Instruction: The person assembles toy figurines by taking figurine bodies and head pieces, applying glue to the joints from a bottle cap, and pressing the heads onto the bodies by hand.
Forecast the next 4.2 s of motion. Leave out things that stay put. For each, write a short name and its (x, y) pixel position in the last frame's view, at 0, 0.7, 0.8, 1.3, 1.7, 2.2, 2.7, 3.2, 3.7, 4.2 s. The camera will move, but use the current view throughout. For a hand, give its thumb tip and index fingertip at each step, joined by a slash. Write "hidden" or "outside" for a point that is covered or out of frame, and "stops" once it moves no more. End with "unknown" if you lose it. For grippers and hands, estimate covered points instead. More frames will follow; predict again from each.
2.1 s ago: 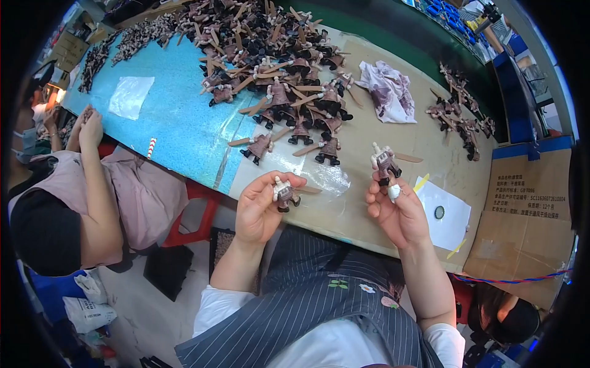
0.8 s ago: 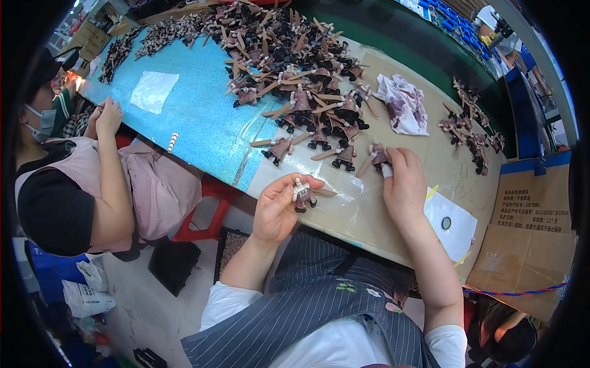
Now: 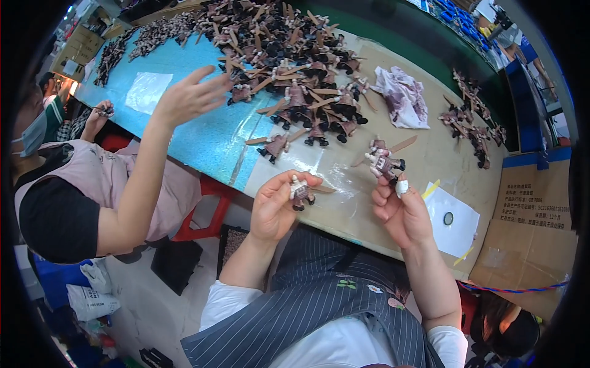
brown figurine body with sword: (300, 192) (301, 192) (301, 192) (299, 193) (296, 189) (318, 196) (380, 210) (390, 213) (383, 211) (373, 210)
brown figurine body with sword: (378, 147) (378, 147) (378, 147) (338, 106) hidden hidden hidden hidden hidden hidden
left hand: (284, 184)/(302, 176) (286, 184)/(303, 175) (285, 184)/(303, 176) (282, 185)/(299, 175) (280, 180)/(295, 171) (299, 186)/(317, 178) (370, 202)/(386, 193) (377, 203)/(393, 198) (367, 198)/(386, 192) (363, 204)/(375, 190)
right hand: (406, 176)/(384, 180) (392, 182)/(380, 175) (375, 178)/(380, 162) (317, 149)/(335, 104) (320, 161)/(328, 117) (424, 271)/(426, 259) (464, 258)/(469, 246) (462, 255)/(466, 245) (460, 255)/(465, 243) (462, 251)/(467, 243)

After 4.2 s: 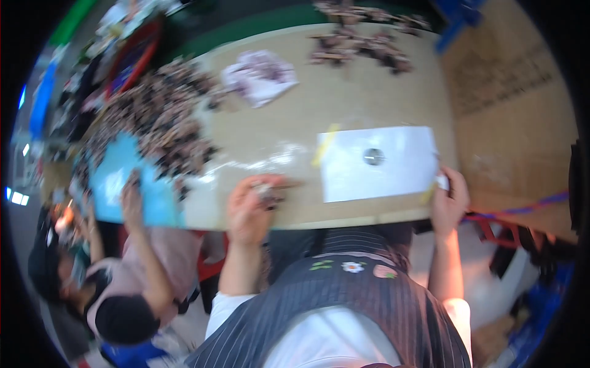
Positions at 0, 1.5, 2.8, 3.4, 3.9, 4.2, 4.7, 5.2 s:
brown figurine body with cream collar: (324, 55) (311, 41) (306, 192) (341, 201) (334, 197) (350, 200) (362, 209) (367, 224)
small cream figurine piece: hidden hidden (387, 164) (386, 161) (384, 161) (374, 192) (369, 205) (372, 225)
left hand: (251, 197)/(263, 178) (299, 60)/(297, 53) (305, 202)/(309, 180) (340, 208)/(342, 185) (336, 205)/(337, 183) (347, 208)/(350, 186) (356, 215)/(359, 196) (360, 228)/(364, 212)
right hand: (442, 180)/(444, 168) (441, 182)/(438, 168) (405, 180)/(394, 165) (402, 177)/(393, 162) (400, 178)/(392, 162) (388, 200)/(382, 187) (382, 214)/(376, 202) (388, 241)/(378, 220)

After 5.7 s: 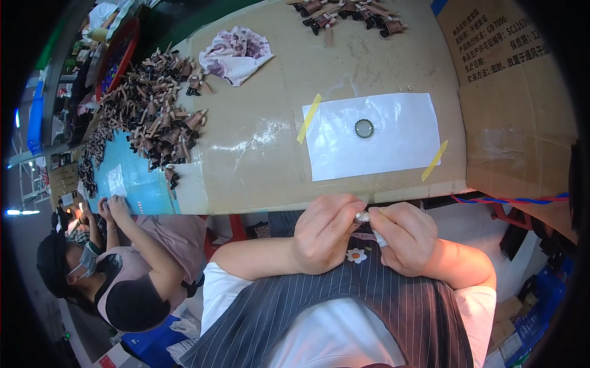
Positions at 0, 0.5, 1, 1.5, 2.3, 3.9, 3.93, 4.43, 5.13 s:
brown figurine body with cream collar: (360, 218) (370, 223) (366, 221) (354, 198) outside outside outside hidden hidden
left hand: (356, 216)/(358, 201) (365, 220)/(368, 208) (362, 217)/(363, 205) (342, 197)/(343, 191) (196, 121)/(188, 100) outside outside/(319, 3) (251, 61)/(237, 30) (260, 144)/(257, 125)
right hand: (382, 230)/(374, 210) (389, 234)/(385, 216) (385, 230)/(381, 214) (369, 208)/(366, 187) outside outside outside outside (444, 284)/(437, 264)

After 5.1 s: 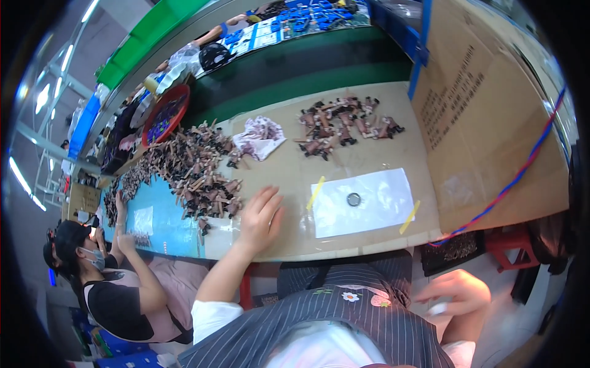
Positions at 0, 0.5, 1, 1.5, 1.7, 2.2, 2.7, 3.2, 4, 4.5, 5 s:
left hand: (280, 210)/(280, 195) (255, 223)/(249, 209) (259, 218)/(253, 207) (264, 225)/(259, 216) (261, 219)/(255, 208) (261, 223)/(255, 214) (261, 221)/(256, 211) (260, 222)/(255, 213) (260, 222)/(254, 215) stops
right hand: (429, 309)/(419, 294) (486, 199)/(491, 192) (467, 157)/(470, 160) (478, 191)/(485, 212) (479, 199)/(485, 209) (469, 150)/(475, 148) (468, 146)/(469, 149) (501, 241)/(506, 237) (475, 154)/(483, 161) (469, 153)/(477, 159) (512, 264)/(498, 254)

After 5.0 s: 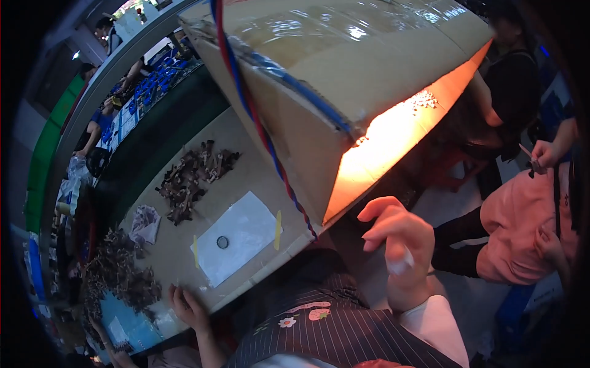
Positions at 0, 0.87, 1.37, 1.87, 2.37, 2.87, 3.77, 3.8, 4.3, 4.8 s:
handful of small cream pieces: hidden hidden hidden hidden hidden hidden hidden hidden (324, 266) (291, 236)
right hand: (390, 236)/(374, 228) (364, 118)/(361, 111) (365, 135)/(361, 131) (336, 138)/(354, 130) (362, 132)/(364, 139) (354, 134)/(356, 142) (370, 104)/(372, 113) (369, 104)/(373, 114) (318, 232)/(328, 250) (263, 196)/(266, 190)

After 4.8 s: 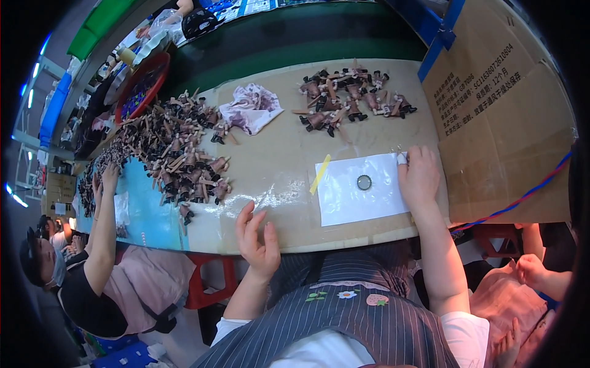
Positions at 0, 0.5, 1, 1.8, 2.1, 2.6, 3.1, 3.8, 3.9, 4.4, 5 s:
handful of small cream pieces: (426, 217) (414, 174) stops
brown figurine body with cream collar: (318, 121) (318, 121) (284, 136) (322, 241) (332, 237) (333, 227) (342, 224) (351, 234) (352, 235) (357, 240) (355, 253)
small cream figurine piece: hidden hidden (420, 200) (422, 200) (383, 197) (375, 185) (374, 200) (359, 227) (358, 228) (363, 235) (359, 249)
left hand: (268, 225)/(264, 213) (307, 132)/(307, 121) (290, 139)/(285, 128) (317, 245)/(323, 225) (327, 239)/(332, 220) (326, 230)/(328, 209) (333, 228)/(335, 208) (342, 239)/(347, 220) (343, 238)/(346, 221) (347, 241)/(352, 226) (349, 254)/(351, 239)
right hand: (403, 162)/(410, 158) (425, 218)/(428, 206) (430, 206)/(430, 192) (425, 214)/(422, 198) (392, 205)/(388, 194) (392, 198)/(380, 184) (388, 208)/(379, 196) (369, 236)/(363, 224) (369, 236)/(364, 224) (375, 243)/(368, 230) (377, 264)/(363, 245)

